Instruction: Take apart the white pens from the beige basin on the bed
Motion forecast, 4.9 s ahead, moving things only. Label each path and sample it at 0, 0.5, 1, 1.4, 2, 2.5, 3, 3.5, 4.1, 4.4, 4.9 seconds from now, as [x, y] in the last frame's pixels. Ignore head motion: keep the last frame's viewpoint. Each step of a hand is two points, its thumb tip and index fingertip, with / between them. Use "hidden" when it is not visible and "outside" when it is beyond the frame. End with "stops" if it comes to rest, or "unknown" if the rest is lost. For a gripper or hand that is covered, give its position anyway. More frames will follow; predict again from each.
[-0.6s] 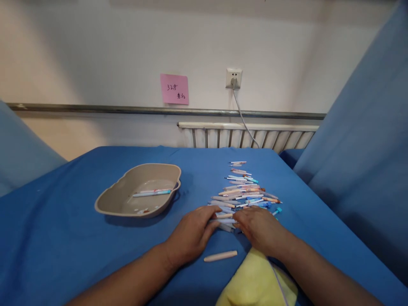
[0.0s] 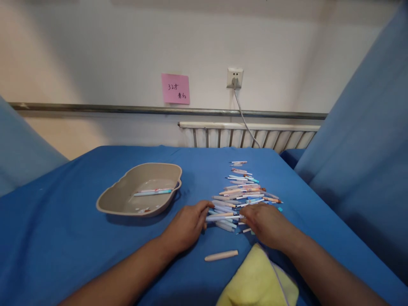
pale blue pen: [218, 218] [221, 220] [223, 248] stops
white pen with teal end: [153, 193] [153, 193] [153, 193] [153, 193] [153, 193] [151, 196] [232, 206] [228, 212] [227, 218] [222, 222] [227, 220]
thin white pen refill: [231, 218] [234, 220] [227, 221] [224, 243] stops
left hand: [210, 211]/[216, 209] [216, 222]/[220, 218] [215, 221]/[215, 228] [182, 199]/[186, 197] [140, 205]/[145, 200] [147, 199]/[148, 194] [216, 210]/[216, 207] [220, 218]/[221, 214] [223, 215]/[218, 231] [227, 221]/[222, 224] [226, 223]/[230, 210]
right hand: [244, 221]/[245, 224] [253, 219]/[251, 221] [249, 222]/[245, 222] [246, 221]/[242, 224] [240, 231]/[234, 233] [242, 229]/[237, 231] [241, 213]/[232, 197] [239, 218]/[234, 217] [238, 220]/[240, 223] [236, 221]/[237, 222] [236, 222]/[236, 223]

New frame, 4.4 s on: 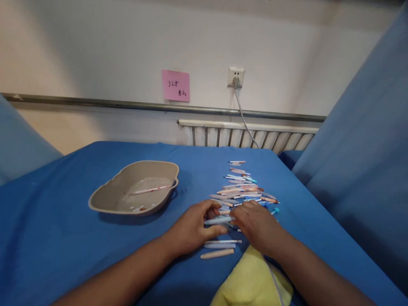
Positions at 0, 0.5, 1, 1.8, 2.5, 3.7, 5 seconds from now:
white pen with teal end: [219, 220] [224, 219] [224, 215] [231, 225] [232, 238] hidden hidden
peach pen barrel: [217, 253] [217, 253] [217, 253] [217, 253] [223, 251] [229, 233] [220, 231]
left hand: [225, 220]/[219, 223] [223, 222]/[227, 210] [214, 213]/[223, 206] [219, 225]/[226, 214] [229, 265]/[234, 235] [229, 235]/[229, 220] unknown
right hand: [234, 221]/[234, 222] [234, 222]/[233, 222] [239, 219]/[238, 220] [243, 233]/[242, 230] [260, 245]/[257, 237] [244, 236]/[241, 235] [235, 233]/[236, 240]

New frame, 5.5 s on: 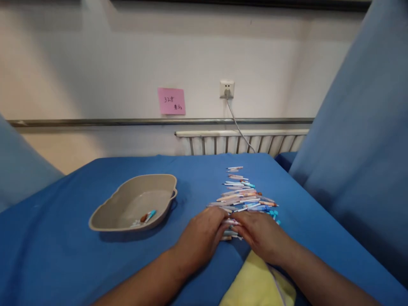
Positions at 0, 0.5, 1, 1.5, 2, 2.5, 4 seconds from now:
white and pink pen: [231, 221] [227, 221] [228, 222] [227, 223] [225, 224] [223, 218] hidden
left hand: [225, 226]/[226, 225] [221, 223]/[221, 234] [221, 222]/[221, 237] [220, 226]/[222, 208] [221, 223]/[221, 207] [215, 213]/[221, 213] [231, 245]/[232, 233]
right hand: [235, 227]/[230, 221] [235, 224]/[240, 229] [237, 225]/[240, 228] [236, 227]/[239, 229] [236, 229]/[239, 231] [242, 219]/[245, 221] [252, 224]/[247, 221]

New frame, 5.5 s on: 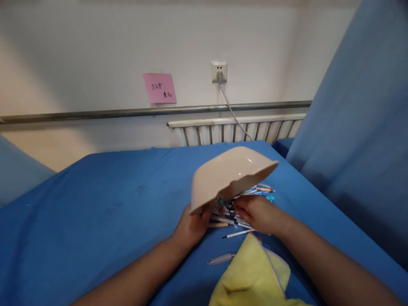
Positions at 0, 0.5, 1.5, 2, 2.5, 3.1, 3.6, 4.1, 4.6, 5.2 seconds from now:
beige plastic basin: [231, 176] [184, 159] [156, 187] [164, 184] [159, 181] stops
yellow cloth: [251, 275] [251, 275] [251, 275] [251, 275] [251, 275] [251, 275] [251, 275] [251, 275] [268, 271] [269, 276]
left hand: [211, 206]/[213, 201] [197, 198]/[202, 199] [176, 204]/[182, 208] [181, 198]/[186, 209] [232, 193]/[217, 206] [158, 128]/[177, 160] [171, 130]/[184, 161] [182, 132]/[192, 162] outside/[279, 289] outside
right hand: [237, 212]/[235, 214] [238, 213]/[233, 214] [239, 210]/[236, 211] [240, 206]/[237, 208] [246, 183]/[253, 192] [321, 115]/[288, 146] [314, 115]/[284, 147] [311, 116]/[282, 147] [283, 136]/[257, 165] [235, 191]/[235, 210]

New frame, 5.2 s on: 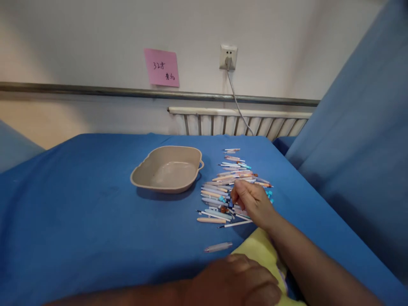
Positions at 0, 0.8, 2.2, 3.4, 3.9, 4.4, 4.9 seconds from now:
yellow cloth: [263, 263] [251, 282] stops
translucent pen barrel: [219, 247] [221, 247] [201, 226] [195, 235] stops
thin white pen refill: [236, 224] [236, 224] [236, 224] [232, 221] [227, 206] [215, 211] [214, 211]
left hand: outside/[276, 294] [219, 257]/[221, 244] [201, 230]/[203, 231] [201, 230]/[204, 225] [221, 235]/[220, 234] [207, 213]/[206, 216] [208, 215]/[206, 213]
right hand: [237, 182]/[235, 201] [232, 226]/[229, 226] [229, 214]/[228, 215] [240, 223]/[237, 224] [231, 210]/[230, 209] [226, 212]/[225, 215] [225, 213]/[222, 216]

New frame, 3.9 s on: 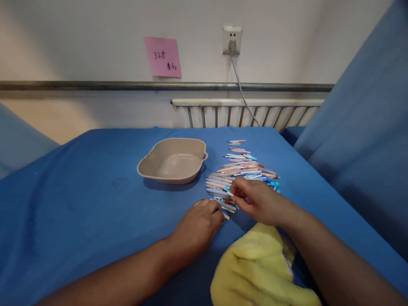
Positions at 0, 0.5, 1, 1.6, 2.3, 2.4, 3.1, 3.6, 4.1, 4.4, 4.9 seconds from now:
translucent pen barrel: [198, 221] [198, 221] [198, 221] [198, 221] [198, 221] [198, 221] [198, 221] [197, 215] [195, 203] stops
thin white pen refill: [231, 195] [217, 199] [213, 198] [214, 200] [211, 205] [211, 205] [207, 203] [214, 201] [211, 202] stops
left hand: [225, 223]/[224, 223] [210, 202]/[210, 204] [211, 203]/[210, 202] [211, 205]/[211, 204] [213, 208]/[213, 203] [212, 208]/[213, 200] [208, 204]/[206, 192] [205, 219]/[205, 218] [203, 206]/[202, 206] [204, 207]/[203, 206] [204, 208]/[206, 207]
right hand: [235, 199]/[234, 198] [230, 201]/[228, 204] [229, 202]/[225, 205] [229, 203]/[226, 206] [223, 208]/[221, 210] [223, 209]/[219, 208] [225, 208]/[215, 206] [230, 204]/[219, 203] [229, 204]/[219, 205] [229, 204]/[219, 207] [228, 207]/[217, 209]

